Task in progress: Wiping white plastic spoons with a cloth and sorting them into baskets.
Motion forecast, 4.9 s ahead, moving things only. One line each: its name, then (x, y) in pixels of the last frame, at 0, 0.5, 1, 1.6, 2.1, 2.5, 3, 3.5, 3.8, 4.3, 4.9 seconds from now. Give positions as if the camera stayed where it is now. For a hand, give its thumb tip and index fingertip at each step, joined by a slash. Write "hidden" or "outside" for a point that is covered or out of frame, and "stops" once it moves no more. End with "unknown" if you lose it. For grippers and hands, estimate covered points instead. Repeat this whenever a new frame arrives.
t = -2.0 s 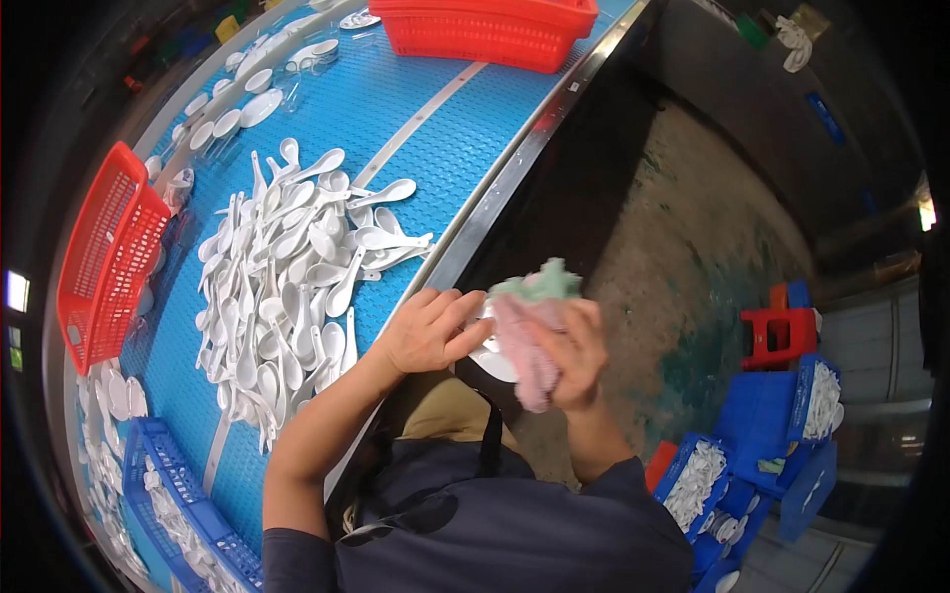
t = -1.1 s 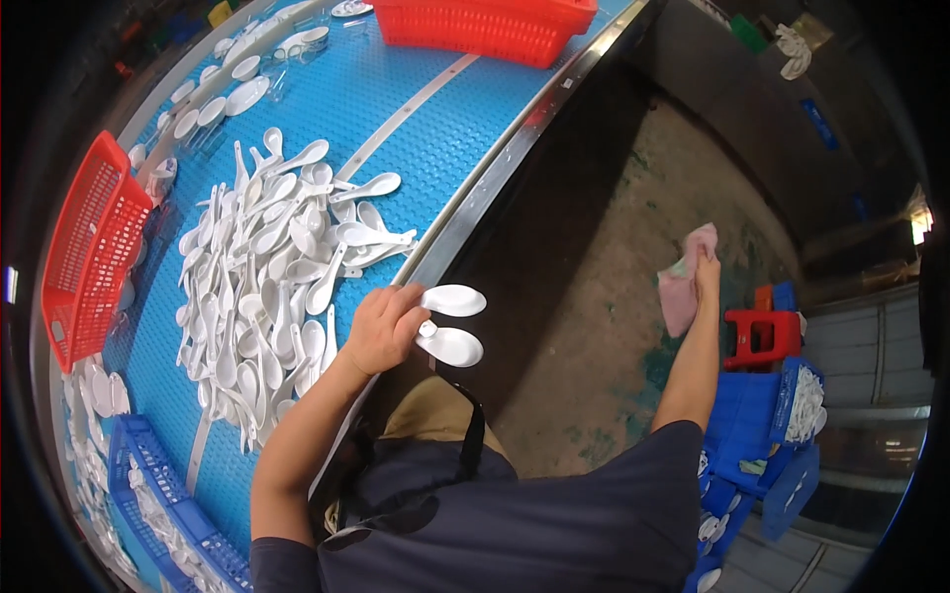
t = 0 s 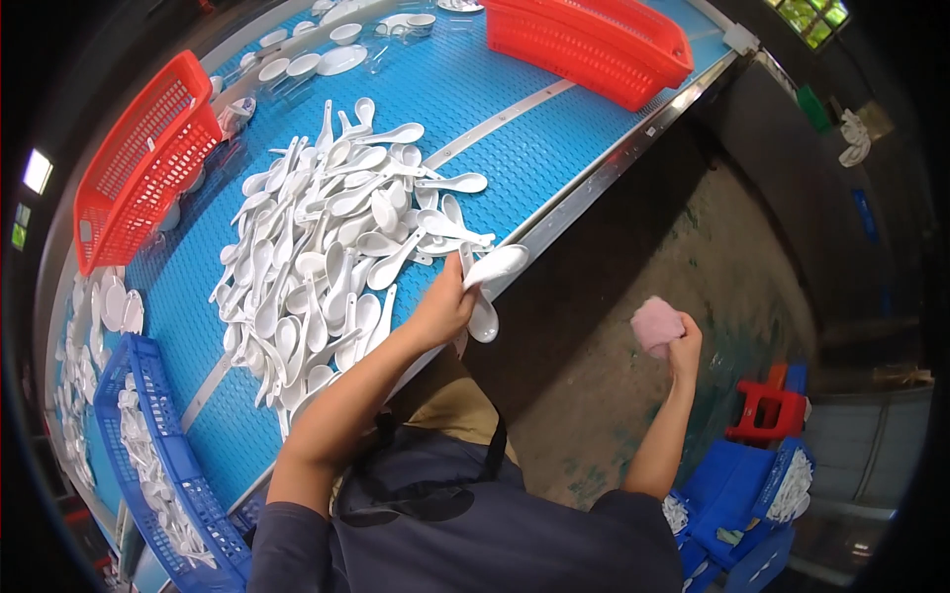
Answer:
pink and green cloth: (656, 326) (488, 296) (585, 273) (418, 336) (418, 311) stops
bunch of three white spoons: (484, 286) (489, 351) (460, 275) (153, 411) hidden hidden hidden hidden hidden hidden hidden
small bunch of white spoons: hidden hidden hidden hidden hidden (269, 221) (259, 227) (181, 184) (121, 147) hidden hidden
left hand: (477, 284)/(472, 263) (519, 319)/(521, 292) (456, 285)/(449, 265) (148, 417)/(148, 415) (195, 316)/(187, 303) (258, 230)/(256, 231) (241, 232)/(239, 230) (160, 196)/(160, 193) (146, 160)/(126, 150) (273, 265)/(264, 257) (278, 270)/(253, 263)
right hand: (654, 325)/(655, 317) (502, 289)/(490, 251) (592, 260)/(582, 238) (423, 324)/(410, 310) (413, 312)/(422, 291) (409, 308)/(424, 287) (404, 315)/(421, 292) stops

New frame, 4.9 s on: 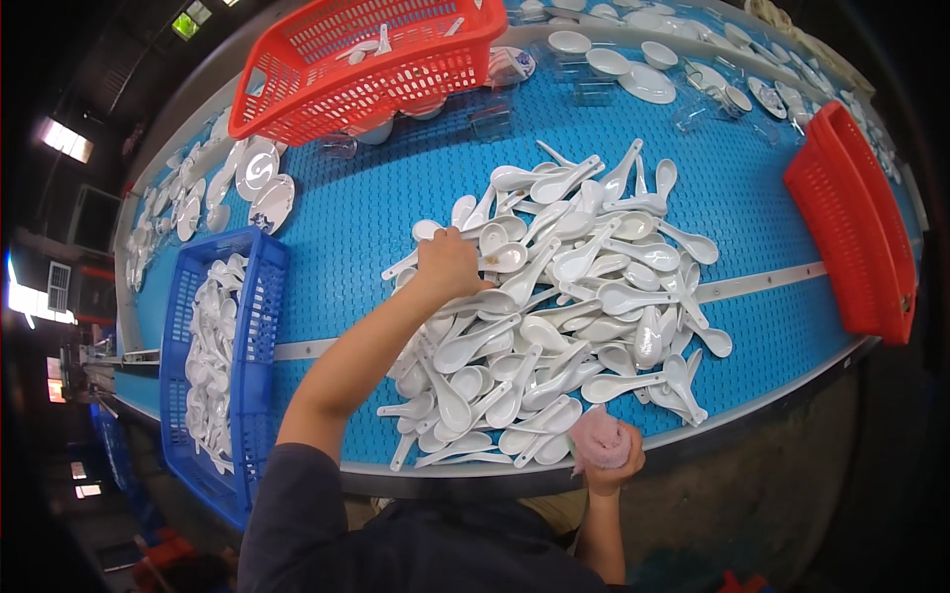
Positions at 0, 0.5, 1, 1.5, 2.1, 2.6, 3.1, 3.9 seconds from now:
stained white spoon: (502, 259) (506, 264) (417, 72) hidden hidden hidden hidden hidden
white plastic spoon: hidden hidden hidden hidden hidden (478, 198) (368, 72) hidden
left hand: (487, 286)/(461, 256) (499, 290)/(477, 274) (388, 99)/(375, 98) (503, 210)/(487, 203) (435, 200)/(433, 208) (446, 202)/(450, 206) (375, 113)/(379, 76) (470, 234)/(460, 222)

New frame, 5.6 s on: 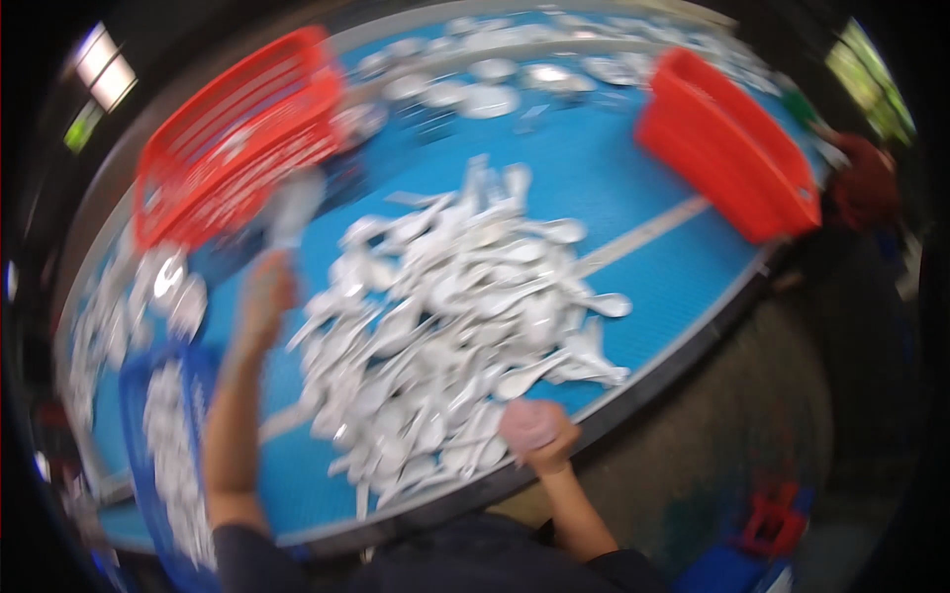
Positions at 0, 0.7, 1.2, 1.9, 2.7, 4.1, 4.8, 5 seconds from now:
pink and green cloth: (527, 425) (584, 494) (626, 481) (610, 413) (517, 414) (366, 490) (480, 445) (487, 439)
white plastic spoon: (292, 211) (472, 384) (604, 485) hidden hidden hidden hidden hidden
white plastic spoon: hidden hidden hidden hidden (380, 354) (314, 448) hidden hidden
left hand: (280, 260)/(293, 273) (569, 502)/(571, 497) (589, 497)/(577, 507) (333, 515)/(344, 518) (399, 418)/(395, 348) (337, 443)/(325, 429) (251, 445)/(218, 420) (359, 423)/(333, 389)
right hand: (512, 426)/(526, 416) (597, 479)/(602, 465) (634, 462)/(641, 440) (628, 405)/(625, 399) (521, 410)/(533, 394) (350, 486)/(344, 474) (471, 440)/(479, 408) (482, 440)/(493, 407)

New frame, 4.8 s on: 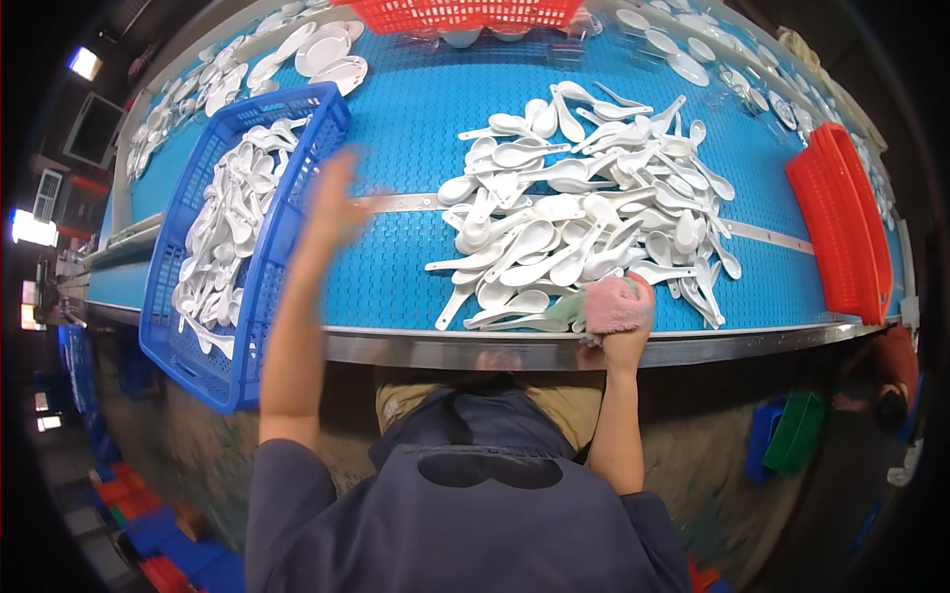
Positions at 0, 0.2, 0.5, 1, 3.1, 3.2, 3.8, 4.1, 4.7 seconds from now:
pink and green cloth: (606, 308) (607, 311) (605, 311) (608, 310) (643, 346) (648, 338) (613, 304) (594, 271) (466, 286)
white plastic spoon: hidden hidden (443, 229) (409, 241) hidden hidden hidden hidden hidden
pair of white spoons: hidden hidden hidden (431, 274) (431, 274) (431, 274) (450, 258) (422, 244) (439, 308)
left hand: (383, 193)/(362, 155) (497, 237)/(494, 194) (429, 246)/(433, 221) (393, 232)/(407, 223) (626, 313)/(664, 317) (612, 319)/(652, 323) (449, 288)/(438, 270) (426, 273)/(417, 263) (467, 302)/(479, 290)
right hand: (603, 298)/(623, 274) (602, 310)/(630, 284) (599, 306)/(624, 281) (600, 307)/(626, 280) (653, 340)/(667, 312) (655, 331)/(665, 305) (631, 298)/(640, 272) (620, 261)/(620, 232) (482, 269)/(454, 227)

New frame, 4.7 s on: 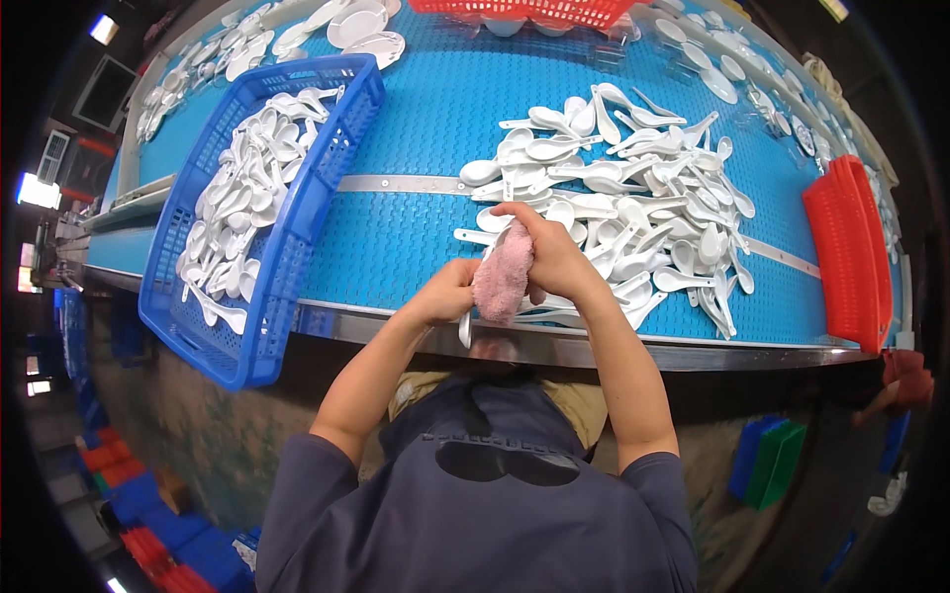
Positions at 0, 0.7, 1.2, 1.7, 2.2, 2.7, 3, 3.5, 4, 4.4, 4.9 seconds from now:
pink and green cloth: (503, 276) (496, 283) (483, 296) (576, 327) (575, 324) (573, 324) (576, 324) (611, 249) (572, 308) (578, 315) (540, 203)
pair of white spoons: (473, 296) (461, 227) (202, 185) hidden hidden hidden hidden hidden hidden hidden hidden
pair of white spoons: hidden hidden hidden (545, 147) (464, 172) (459, 194) (446, 160) (453, 189) (453, 7) (489, 31) (457, 207)
white plastic spoon: hidden hidden hidden hidden (519, 165) (513, 161) (476, 145) (491, 189) outside hidden hidden
left hand: (501, 292)/(512, 282) (471, 237)/(487, 239) (215, 184)/(218, 184) (547, 169)/(548, 134) (451, 169)/(453, 160) (504, 188)/(489, 171) (447, 162)/(457, 167) (449, 214)/(458, 208) (463, 4)/(464, 28) (484, 52)/(469, 53) (496, 218)/(490, 211)
right hand: (521, 260)/(497, 215) (482, 277)/(486, 251) (477, 285)/(471, 272) (575, 314)/(594, 301) (569, 312)/(591, 299) (572, 310)/(591, 300) (577, 309)/(591, 299) (623, 224)/(638, 197) (585, 296)/(601, 269) (573, 304)/(587, 276) (548, 195)/(563, 160)

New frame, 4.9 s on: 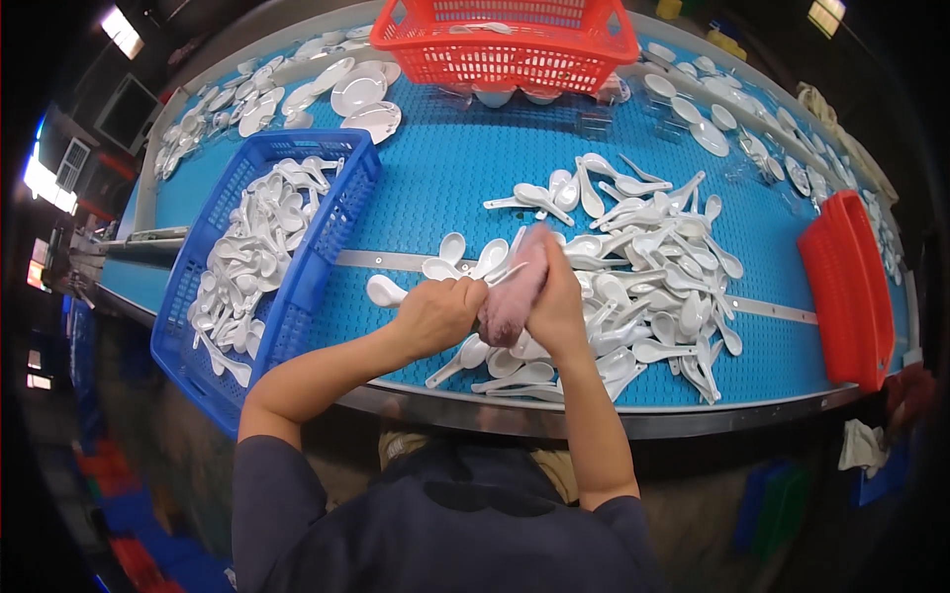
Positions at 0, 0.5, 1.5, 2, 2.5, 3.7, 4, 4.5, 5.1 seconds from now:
pink and green cloth: (514, 289) (578, 283) (532, 386) (557, 399) (519, 342) (471, 392) (569, 382) (579, 388) (481, 334)
pair of white spoons: (438, 291) (390, 252) (183, 220) hidden hidden hidden hidden hidden hidden
small bunch of white spoons: (445, 271) (445, 271) (445, 271) (450, 270) (430, 304) (330, 318) (227, 260) hidden hidden
white plastic spoon: (451, 251) (451, 251) (451, 251) (451, 251) (451, 251) (451, 251) (451, 251) (448, 241) (440, 281)
left hand: (474, 301)/(468, 295) (387, 243)/(400, 263) (226, 225)/(208, 215) (432, 284)/(445, 261) (425, 277)/(432, 277) (312, 294)/(329, 272) (264, 250)/(238, 243) (464, 271)/(457, 275) (439, 325)/(439, 316)
right hand: (521, 283)/(538, 246) (615, 264)/(612, 239) (509, 377)/(510, 371) (534, 391)/(543, 389) (507, 323)/(510, 300) (481, 402)/(461, 371) (550, 396)/(562, 355) (597, 371)/(592, 356) (480, 325)/(483, 308)

